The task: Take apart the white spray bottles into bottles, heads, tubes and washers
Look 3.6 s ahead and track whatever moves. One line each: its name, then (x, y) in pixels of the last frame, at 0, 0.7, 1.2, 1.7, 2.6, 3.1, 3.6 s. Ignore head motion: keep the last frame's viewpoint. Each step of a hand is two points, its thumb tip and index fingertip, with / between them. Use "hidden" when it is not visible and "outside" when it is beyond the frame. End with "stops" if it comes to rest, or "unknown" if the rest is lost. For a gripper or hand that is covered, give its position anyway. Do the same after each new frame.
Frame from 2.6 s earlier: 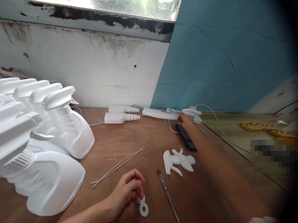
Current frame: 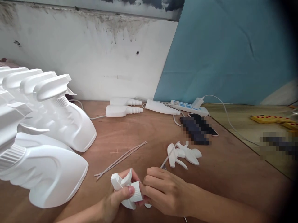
white spray head: (126, 188) (133, 196) (138, 197) (132, 186) (130, 165) stops
thin white dip tube: (169, 156) (161, 143) (126, 167) (123, 163) (122, 160) stops
clear-handled screwdriver: (174, 193) (174, 193) (174, 193) (174, 193) hidden hidden (146, 177)
left hand: (135, 187)/(138, 189) (143, 202)/(145, 197) (144, 206)/(143, 193) (136, 175)/(137, 172) (130, 152)/(137, 157) (132, 152)/(136, 155) (132, 152)/(135, 156)
right hand: (144, 190)/(147, 194) (140, 149)/(129, 150) (135, 154)/(133, 154) (144, 157)/(145, 158) unknown

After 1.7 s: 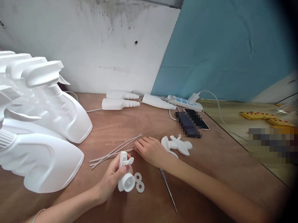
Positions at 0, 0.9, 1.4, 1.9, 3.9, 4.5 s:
white spray head: (126, 173) (124, 155) (125, 154) (125, 154) (130, 158) (135, 164)
clear-handled screwdriver: (166, 181) hidden hidden (140, 167) hidden (157, 164)
white ring washer: hidden (124, 156) (126, 156) (127, 156) (133, 166) (139, 175)
left hand: (130, 163)/(131, 161) (125, 143)/(132, 148) (127, 143)/(131, 146) (127, 143)/(130, 146) (135, 150)/(133, 153) (138, 166)/(136, 162)

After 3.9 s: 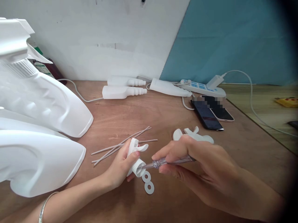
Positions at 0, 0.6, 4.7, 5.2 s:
white spray head: (136, 157) (140, 165) (166, 138) (166, 138)
clear-handled screwdriver: hidden (170, 166) (158, 163) (158, 163)
white ring washer: (141, 168) (148, 179) hidden (154, 186)
white plastic bottle: (40, 161) (40, 161) (159, 176) outside
left hand: (143, 149)/(139, 151) (147, 167)/(143, 161) (144, 205)/(154, 188) outside

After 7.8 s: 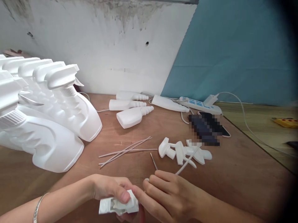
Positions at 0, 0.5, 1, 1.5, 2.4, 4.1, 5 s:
clear-handled screwdriver: (155, 165) (155, 165) (155, 165) (155, 165) (155, 165) (146, 159) (157, 182)
white spray head: (120, 204) (122, 185) (121, 191) (122, 199) (119, 193) hidden (128, 182)
thin white dip tube: (185, 164) (171, 158) (169, 144) (138, 144) (124, 152) (120, 151) (120, 151)
left hand: (128, 197)/(138, 215) (130, 176)/(137, 195) (125, 191)/(131, 197) outside/(133, 211) (126, 188)/(131, 205) unknown
right hand: (145, 205)/(133, 192) (144, 185)/(135, 179) (144, 175)/(142, 183) (119, 158)/(105, 157) (132, 147)/(129, 147) (144, 173)/(150, 176) (170, 182)/(168, 176)

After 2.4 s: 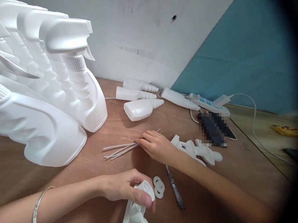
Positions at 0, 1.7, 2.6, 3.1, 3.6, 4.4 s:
clear-handled screwdriver: (172, 182) (168, 161) (188, 191) (163, 191) (166, 186) (174, 160)
white spray head: (140, 201) hidden (141, 182) stops
right hand: (143, 143)/(138, 142) (172, 181)/(179, 185) (216, 200)/(209, 190) (178, 215)/(164, 207) (182, 196)/(169, 194) (173, 163)/(182, 159)

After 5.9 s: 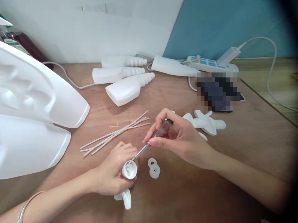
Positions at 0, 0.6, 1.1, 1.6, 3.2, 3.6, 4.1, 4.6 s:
clear-handled screwdriver: (153, 139) (151, 142) (146, 148) (177, 147) (179, 159) (186, 164) (190, 175) (190, 175)
white spray head: (128, 178) (127, 184) (127, 182) (129, 174) (188, 102) stops
white ring washer: (130, 170) (130, 176) (130, 174) (154, 166) (152, 175) stops
white plastic bottle: (44, 90) (44, 90) (44, 90) (44, 90) (44, 90) (68, 103) (172, 119) (186, 122)
white spray head: outside outside outside outside outside (10, 22) (99, 57) (121, 88)
left hand: (130, 177)/(131, 174) (126, 182)/(130, 178) (128, 181)/(130, 178) (135, 170)/(133, 169) unknown
right hand: (148, 142)/(161, 131) (147, 144)/(157, 131) (144, 144)/(152, 133) (175, 148)/(185, 141) (173, 159)/(166, 151) (178, 166)/(174, 155) (212, 148)/(193, 119) (227, 125)/(207, 113)

